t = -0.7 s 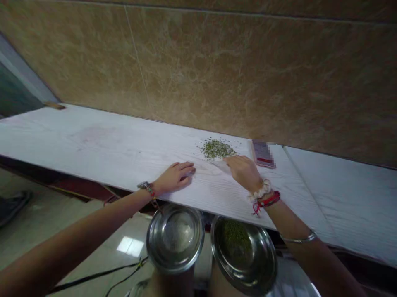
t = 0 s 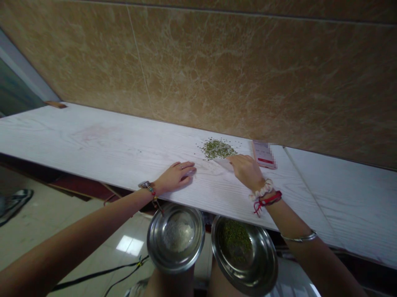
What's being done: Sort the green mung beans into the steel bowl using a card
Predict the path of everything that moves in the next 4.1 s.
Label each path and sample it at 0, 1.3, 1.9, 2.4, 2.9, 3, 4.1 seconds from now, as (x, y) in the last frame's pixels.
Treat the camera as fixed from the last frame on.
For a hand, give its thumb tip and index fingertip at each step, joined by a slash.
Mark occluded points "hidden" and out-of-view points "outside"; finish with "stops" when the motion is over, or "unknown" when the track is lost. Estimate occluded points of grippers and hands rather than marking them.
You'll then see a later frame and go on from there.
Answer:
translucent plastic card: (225, 164) (226, 175) (245, 166) (235, 174) (241, 159) (241, 159) (240, 163)
right hand: (233, 162)/(225, 160) (238, 171)/(228, 175) (255, 167)/(248, 165) (246, 176)/(238, 174) (250, 161)/(245, 160) stops

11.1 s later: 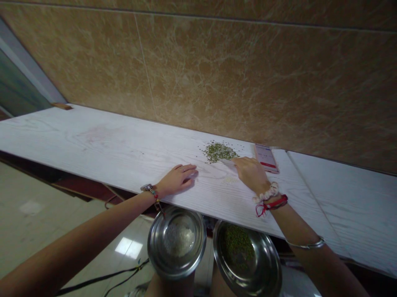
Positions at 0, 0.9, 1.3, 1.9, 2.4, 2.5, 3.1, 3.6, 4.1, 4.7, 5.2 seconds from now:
translucent plastic card: (230, 165) (229, 168) (227, 166) (230, 169) (228, 169) (230, 168) (234, 177) (237, 180) (224, 178) (249, 177) (235, 183)
right hand: (238, 165)/(231, 163) (239, 166)/(231, 165) (237, 164)/(229, 162) (238, 168)/(230, 167) (239, 167)/(230, 166) (239, 166)/(231, 165) (244, 175)/(235, 176) (248, 179)/(237, 178) (236, 176)/(224, 176) (261, 177)/(250, 174) (246, 187)/(239, 186)

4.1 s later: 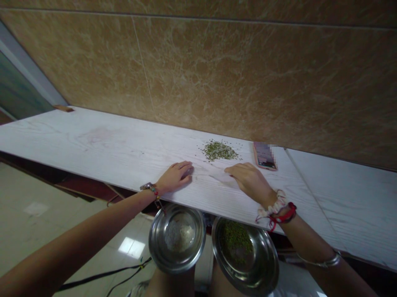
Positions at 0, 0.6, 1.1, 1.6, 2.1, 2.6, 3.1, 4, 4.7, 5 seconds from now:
translucent plastic card: (222, 176) (247, 174) (233, 180) (234, 179) (241, 178) (226, 185) (246, 175) (236, 178) (252, 176) (249, 178)
left hand: (190, 177)/(193, 169) (189, 176)/(192, 169) (189, 177)/(192, 169) (189, 176)/(193, 169) (189, 177)/(192, 170) (189, 177)/(193, 169) (189, 177)/(193, 170) (187, 175)/(191, 170) (170, 171)/(173, 164) (173, 176)/(179, 171)
right hand: (233, 174)/(223, 173) (258, 174)/(248, 172) (244, 184)/(237, 183) (243, 185)/(239, 186) (250, 183)/(246, 184) (235, 190)/(226, 186) (254, 178)/(251, 175) (244, 179)/(238, 176) (256, 170)/(252, 170) (255, 170)/(249, 165)

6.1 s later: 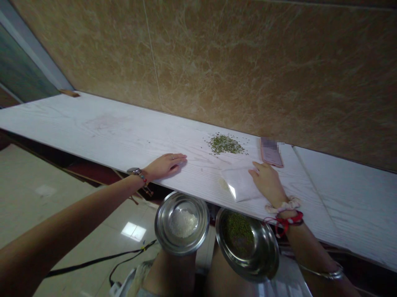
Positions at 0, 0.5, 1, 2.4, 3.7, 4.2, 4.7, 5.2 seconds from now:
translucent plastic card: (241, 183) (221, 179) (239, 182) (213, 182) (193, 183) (221, 155) (221, 175) (223, 176)
small cluster of white rice grains: (223, 185) (206, 183) (207, 184) (197, 184) hidden hidden hidden hidden
left hand: (179, 167)/(186, 163) (180, 167)/(186, 163) (180, 167)/(186, 163) (180, 166)/(186, 163) (174, 161)/(180, 153) stops
right hand: (251, 169)/(249, 165) (229, 164)/(226, 161) (247, 166)/(244, 162) (223, 168)/(221, 165) (194, 171)/(188, 170) (230, 148)/(224, 141) (229, 186)/(217, 185) (231, 178)/(220, 175)

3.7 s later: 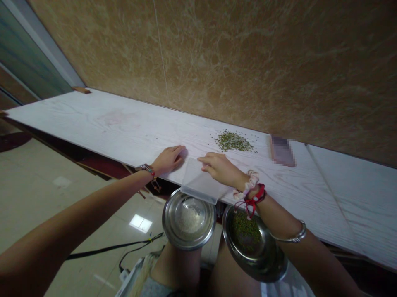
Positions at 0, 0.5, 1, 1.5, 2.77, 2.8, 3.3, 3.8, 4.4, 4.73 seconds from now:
translucent plastic card: (200, 180) (230, 152) (229, 173) (232, 173) (235, 153) (236, 154) (241, 162) (244, 162) (250, 168) (254, 170)
left hand: (181, 157)/(187, 150) (181, 157)/(186, 151) (181, 157)/(187, 152) (181, 157)/(187, 152) (194, 157)/(200, 149) stops
right hand: (202, 168)/(195, 167) (239, 145)/(233, 137) (237, 184)/(225, 182) (240, 176)/(228, 173) (245, 152)/(236, 152) (246, 152)/(237, 152) (252, 159)/(241, 160) (256, 163)/(245, 162) (263, 170)/(252, 168) (267, 171)/(256, 167)

